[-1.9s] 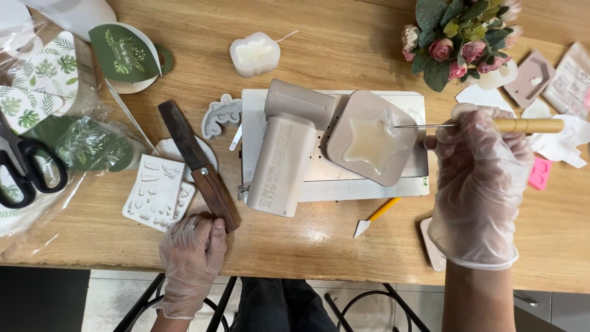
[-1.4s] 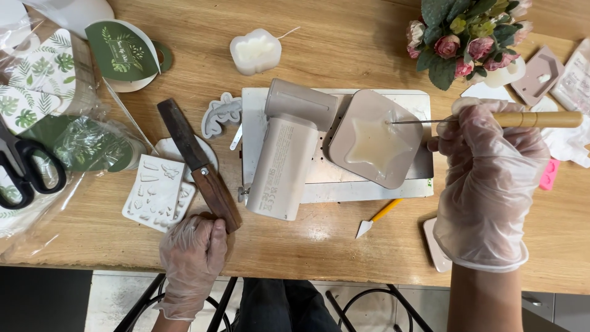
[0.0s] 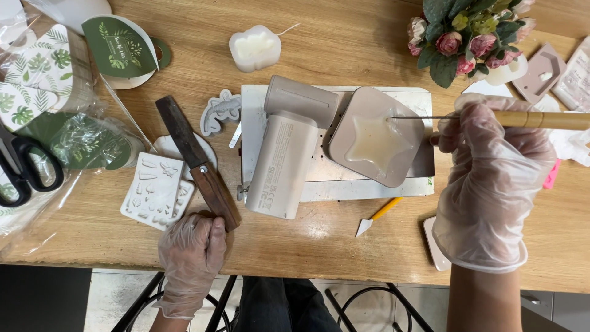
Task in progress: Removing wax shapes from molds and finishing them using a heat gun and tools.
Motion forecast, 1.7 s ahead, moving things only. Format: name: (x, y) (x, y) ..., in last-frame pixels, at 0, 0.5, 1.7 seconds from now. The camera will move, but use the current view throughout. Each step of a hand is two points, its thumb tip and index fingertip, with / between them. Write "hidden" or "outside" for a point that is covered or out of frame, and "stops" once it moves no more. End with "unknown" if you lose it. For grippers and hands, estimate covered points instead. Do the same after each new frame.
wooden-handled metal awl: (507, 119) (512, 118) (527, 125)
right hand: (477, 111)/(482, 111) (485, 108)/(489, 111) (504, 111)/(503, 122)

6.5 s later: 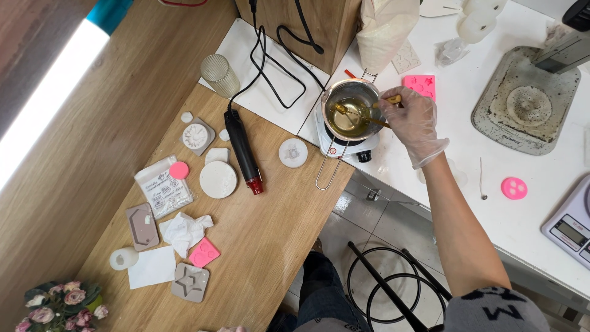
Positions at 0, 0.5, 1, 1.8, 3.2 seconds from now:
wooden-handled metal awl: (391, 101) (420, 102) (408, 109) (222, 205) (181, 268)
right hand: (382, 106)/(383, 98) (410, 103)/(414, 96) (430, 115)/(430, 104) (231, 215)/(235, 213) (238, 255)/(240, 242)

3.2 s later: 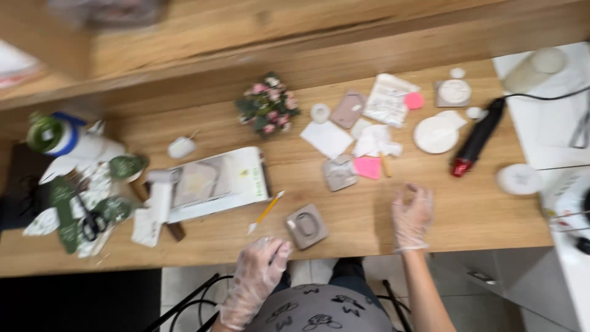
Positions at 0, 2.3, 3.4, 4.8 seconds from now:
gray handheld blower: (160, 192) (160, 192) (180, 210) (166, 218)
left hand: (288, 246)/(285, 251) (168, 192)/(172, 203) (147, 174)/(152, 182) (146, 170)/(151, 181)
right hand: (400, 191)/(409, 186) (158, 229)/(166, 238) (188, 235)/(209, 210) (174, 243)/(194, 213)

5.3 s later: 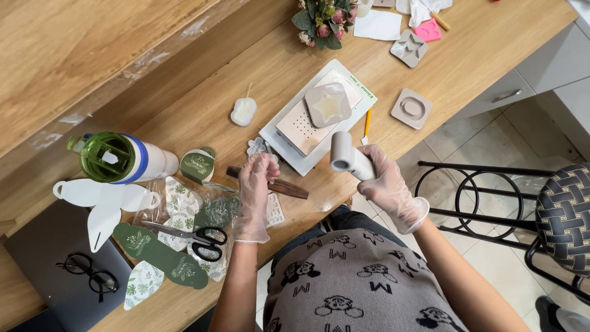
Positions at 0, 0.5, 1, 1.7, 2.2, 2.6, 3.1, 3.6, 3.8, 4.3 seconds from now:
gray handheld blower: (350, 158) (361, 80) (372, 83) (378, 121) (380, 152) (372, 156) (362, 160) (357, 160) (359, 159) (361, 152)
left hand: (263, 155)/(273, 163) (260, 152)/(270, 161) (255, 153)/(266, 162) (257, 151)/(268, 160) (264, 153)/(274, 162) (275, 151)/(283, 161) (278, 150)/(286, 161) stops
right hand: (360, 188)/(351, 153) (365, 100)/(354, 87) (375, 102)/(369, 84) (391, 154)/(369, 131) (370, 185)/(362, 164) (367, 185)/(358, 167) (363, 189)/(353, 163) (363, 186)/(353, 161) (360, 183)/(352, 158) (362, 181)/(353, 160)

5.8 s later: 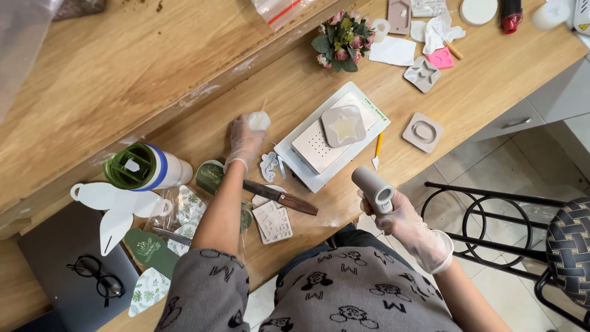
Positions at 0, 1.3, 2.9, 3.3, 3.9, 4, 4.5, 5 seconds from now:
gray handheld blower: (375, 191) (575, 216) (424, 320) (408, 321) (401, 327) (416, 307) (414, 317) outside
white candle mold with wax and wick: (258, 121) (484, 182) (359, 265) (344, 294) (350, 286) (351, 286) (354, 282) (357, 281)
left hand: (265, 136)/(255, 120) (499, 185)/(488, 148) (343, 273)/(352, 246) (322, 309)/(332, 277) (331, 299)/(340, 272) (331, 295)/(341, 271) (335, 290)/(346, 266) (340, 288)/(351, 268)
right hand: (374, 222)/(365, 206) (519, 230)/(531, 206) outside/(431, 331) outside outside/(412, 326) outside/(419, 330) outside/(414, 323) outside

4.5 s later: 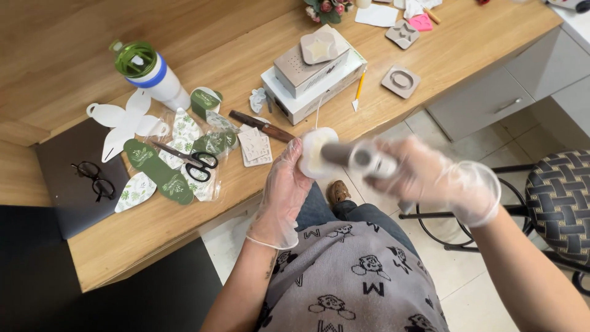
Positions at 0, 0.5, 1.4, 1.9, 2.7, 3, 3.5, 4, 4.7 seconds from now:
gray handheld blower: (360, 158) (362, 176) (379, 149) (377, 160) (374, 158) (378, 145) (363, 156) (398, 77) (330, 94)
white candle mold with wax and wick: (318, 153) (321, 153) (325, 146) (325, 147) (322, 144) (322, 140) (310, 138) (278, 134) (248, 82)
left hand: (296, 139)/(309, 130) (300, 139)/(313, 132) (294, 135)/(318, 125) (285, 135)/(314, 128) (285, 133)/(314, 126) (285, 129)/(311, 124) (275, 130)/(300, 124) (254, 120)/(266, 117) (245, 66)/(240, 74)
right hand: (366, 182)/(362, 170) (371, 191)/(368, 179) (375, 179)/(372, 171) (379, 186)/(380, 173) (383, 183)/(376, 169) (380, 178)/(381, 170) (367, 176)/(366, 161) (375, 106)/(382, 90) (322, 111)/(329, 94)

